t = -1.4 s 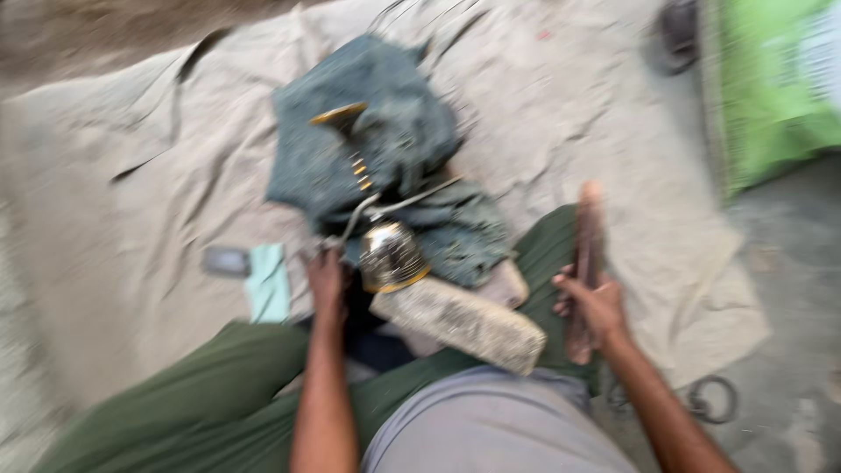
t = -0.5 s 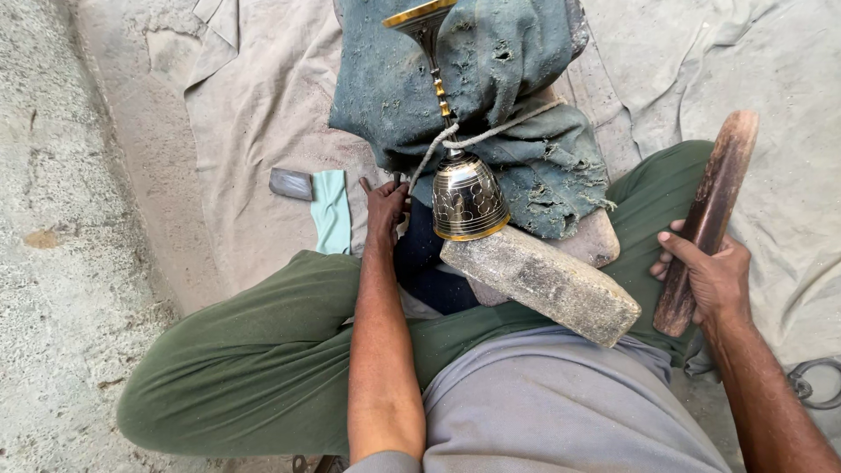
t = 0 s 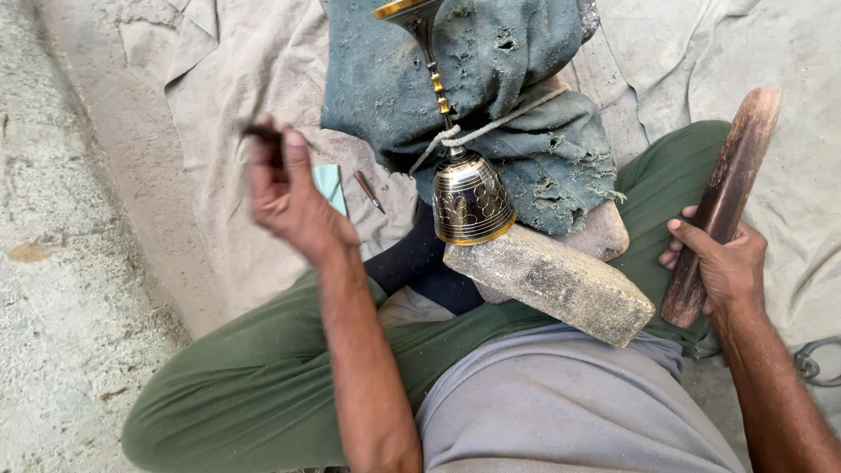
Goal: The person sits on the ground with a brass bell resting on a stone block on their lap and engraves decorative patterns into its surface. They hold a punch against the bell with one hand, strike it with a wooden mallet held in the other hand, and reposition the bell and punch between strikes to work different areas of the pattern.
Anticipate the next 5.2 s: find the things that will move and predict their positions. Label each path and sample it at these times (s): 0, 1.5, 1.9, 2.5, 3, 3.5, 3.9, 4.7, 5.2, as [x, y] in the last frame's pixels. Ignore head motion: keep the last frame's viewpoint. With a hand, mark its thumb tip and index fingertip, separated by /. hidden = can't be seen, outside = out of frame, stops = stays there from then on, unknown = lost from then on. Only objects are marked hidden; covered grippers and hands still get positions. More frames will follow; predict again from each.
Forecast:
wooden mallet stick: [721, 206] [726, 209] [704, 230] [743, 192] [788, 191] [791, 61] [767, 9] [729, 134] [696, 201]
dark metal punch: [263, 133] [568, 182] [572, 217] [539, 174] [504, 158] [431, 172] [435, 173] [529, 155] [555, 196]
left hand: [291, 129]/[262, 117] [538, 177]/[561, 171] [550, 192]/[554, 204] [498, 178]/[544, 161] [491, 197]/[498, 141] [469, 188]/[440, 173] [473, 189]/[437, 168] [506, 198]/[511, 151] [516, 197]/[542, 188]
right hand: [671, 223]/[685, 213] [656, 204]/[685, 189] [650, 191]/[682, 182] [667, 192]/[692, 188] [742, 180]/[764, 191] [726, 136]/[763, 120] [727, 88]/[735, 83] [742, 181]/[769, 175] [672, 229]/[693, 225]

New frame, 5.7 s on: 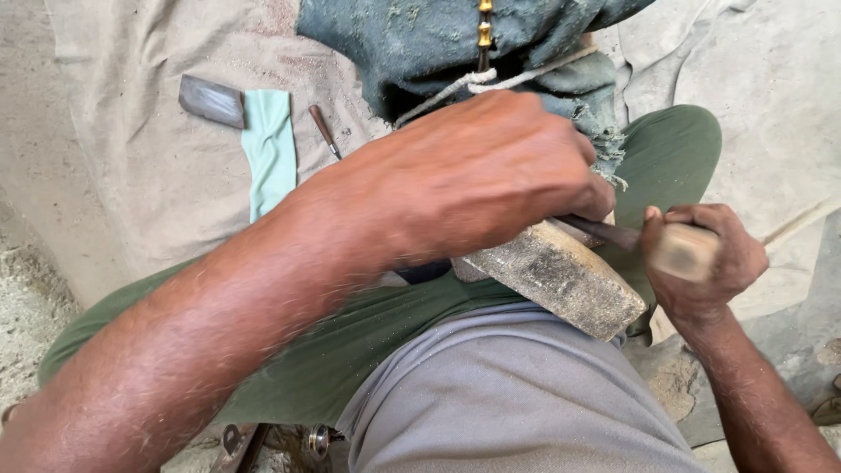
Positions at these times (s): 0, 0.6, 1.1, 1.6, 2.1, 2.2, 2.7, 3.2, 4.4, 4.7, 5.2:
wooden mallet stick: [683, 250] [765, 78] [632, 102] [527, 97] [663, 78] [782, 56] [773, 223] [747, 240] [759, 181] [745, 156] [786, 215]
dark metal punch: [598, 230] [490, 151] [500, 149] [509, 147] [519, 145] [538, 138] [605, 157] [611, 210] [582, 101] [610, 115] [608, 133]
left hand: [563, 192]/[598, 203] [508, 188]/[483, 137] [494, 184]/[461, 177] [491, 177]/[445, 162] [531, 173]/[511, 135] [538, 175]/[527, 131] [552, 195]/[584, 152] [568, 197]/[583, 194] [547, 161]/[578, 75] [563, 165]/[615, 93] [561, 175]/[622, 105]
right hand: [647, 223]/[677, 219] [713, 181]/[738, 162] [720, 132]/[739, 115] [715, 150]/[731, 138] [728, 114]/[739, 107] [729, 127]/[740, 120] [704, 204]/[717, 220] [666, 237]/[700, 231] [668, 219]/[684, 195] [649, 234]/[673, 225] [687, 221]/[713, 209]

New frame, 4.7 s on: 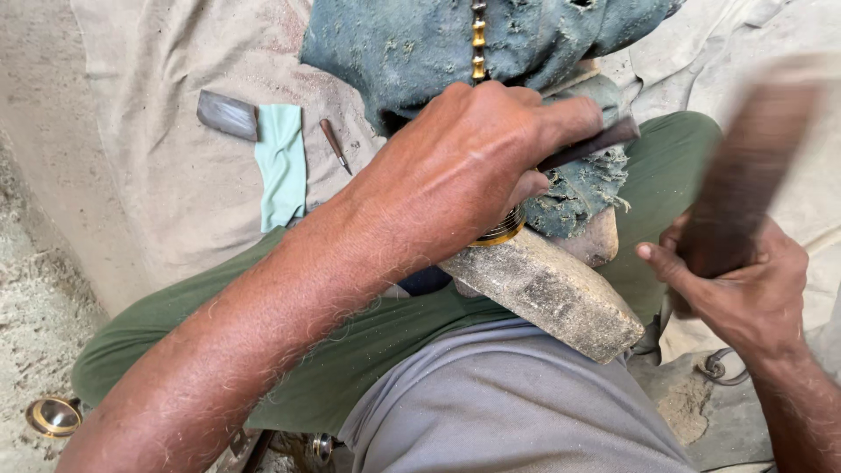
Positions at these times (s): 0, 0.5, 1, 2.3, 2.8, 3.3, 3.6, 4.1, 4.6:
wooden mallet stick: [742, 177] [780, 241] [772, 291] [752, 297] [774, 263] [722, 74] outside [633, 35] [838, 55]
dark metal punch: [589, 145] [587, 162] [584, 219] [596, 233] [566, 170] [506, 124] [448, 124] [416, 164] [532, 97]
left hand: [545, 191]/[593, 123] [543, 200]/[598, 136] [546, 195]/[600, 201] [580, 205]/[595, 217] [522, 198]/[577, 156] [499, 171]/[489, 107] [475, 162]/[438, 121] [458, 168]/[420, 163] [516, 155]/[525, 71]
right hand: [646, 254]/[670, 245] [680, 243]/[707, 232] [665, 256]/[690, 254] [649, 253]/[676, 253] [699, 224]/[722, 225] [713, 142]/[740, 113] [761, 95]/[790, 65] [750, 91]/[783, 60] [721, 170]/[755, 149]

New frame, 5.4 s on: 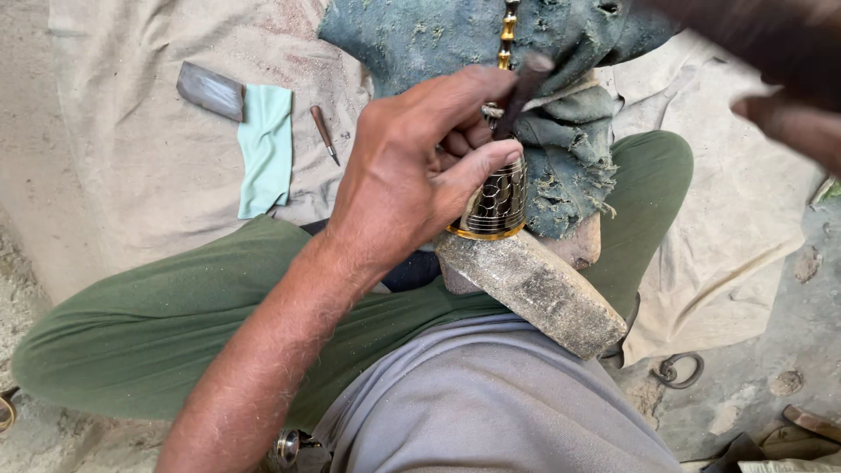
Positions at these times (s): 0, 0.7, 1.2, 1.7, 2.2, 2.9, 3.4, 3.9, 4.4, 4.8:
wooden mallet stick: [762, 37] [556, 7] [511, 10] [584, 12] [840, 16] [726, 146] outside outside outside outside
dark metal punch: [520, 97] [426, 127] [427, 135] [454, 116] [508, 105] [444, 120] [472, 98] [484, 102] [498, 118] [508, 139]
left hand: [512, 154]/[511, 78] [474, 151]/[435, 153] [479, 146]/[442, 151] [496, 144]/[458, 133] [520, 154]/[502, 97] [469, 165]/[446, 115] [488, 153]/[463, 70] [494, 158]/[470, 82] [495, 171]/[482, 97] [495, 187]/[496, 118]
right hand: [709, 122]/[733, 100] [690, 102]/[715, 78] [700, 127]/[726, 107] [698, 121]/[725, 101] [706, 123]/[733, 104] [652, 213]/[683, 173] [765, 108]/[802, 115] [765, 97]/[783, 92] [772, 113]/[770, 98] [734, 137]/[721, 112]

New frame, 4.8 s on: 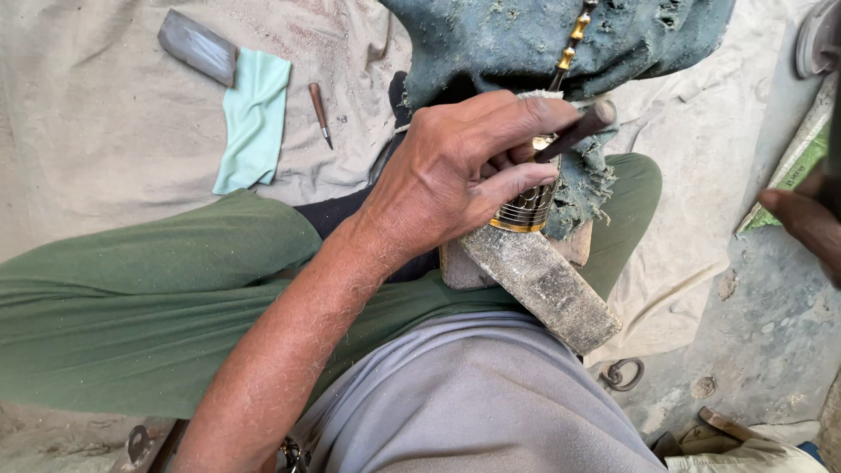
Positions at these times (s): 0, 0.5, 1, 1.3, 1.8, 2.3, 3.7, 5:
wooden mallet stick: [833, 164] [805, 139] [606, 169] [576, 136] [584, 132] [571, 148] [783, 219] [793, 101]
dark metal punch: [574, 133] [583, 159] [472, 140] [496, 185] [476, 210] [473, 211] [470, 180] [570, 162]
left hand: [550, 178]/[570, 111] [552, 194]/[581, 136] [475, 174]/[477, 123] [477, 205]/[480, 168] [473, 221]/[474, 191] [469, 223]/[468, 196] [512, 198]/[485, 184] [567, 199]/[559, 157]
right hand: [709, 163]/[697, 141] [754, 241]/[771, 237] [593, 244]/[607, 203] [553, 217]/[553, 163] [558, 221]/[558, 160] [565, 230]/[569, 162] [692, 217]/[730, 155] [734, 168]/[747, 148]

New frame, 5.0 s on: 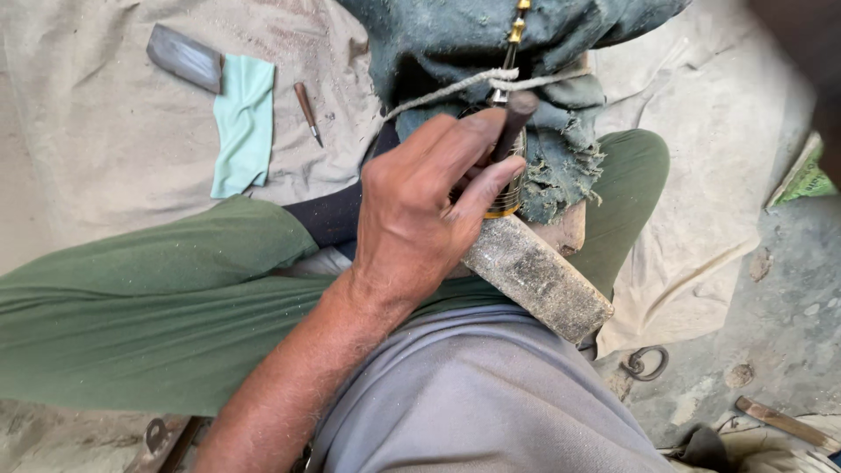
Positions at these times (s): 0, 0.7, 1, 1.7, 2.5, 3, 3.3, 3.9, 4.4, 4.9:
wooden mallet stick: [804, 46] [703, 211] [739, 168] [653, 249] [709, 263] [685, 158] [784, 172] [580, 93] [715, 131] [721, 254]
dark metal punch: [513, 126] [588, 186] [512, 132] [599, 173] [595, 175] [576, 135] [483, 114] [494, 142] [592, 130] [605, 210]
left hand: [516, 167]/[499, 122] [538, 200]/[577, 174] [525, 174]/[530, 101] [559, 165]/[604, 159] [564, 172]/[615, 162] [544, 168]/[584, 104] [515, 150]/[492, 94] [516, 155]/[494, 114] [545, 171]/[577, 116] [571, 187]/[581, 189]
right hand: [741, 128]/[755, 105] [673, 229]/[694, 214] [652, 229]/[674, 214] [614, 252]/[639, 244] [648, 241]/[693, 236] [685, 216]/[704, 182] [721, 185]/[750, 162] [722, 137]/[726, 115] [705, 184]/[715, 184] [635, 225]/[658, 229]

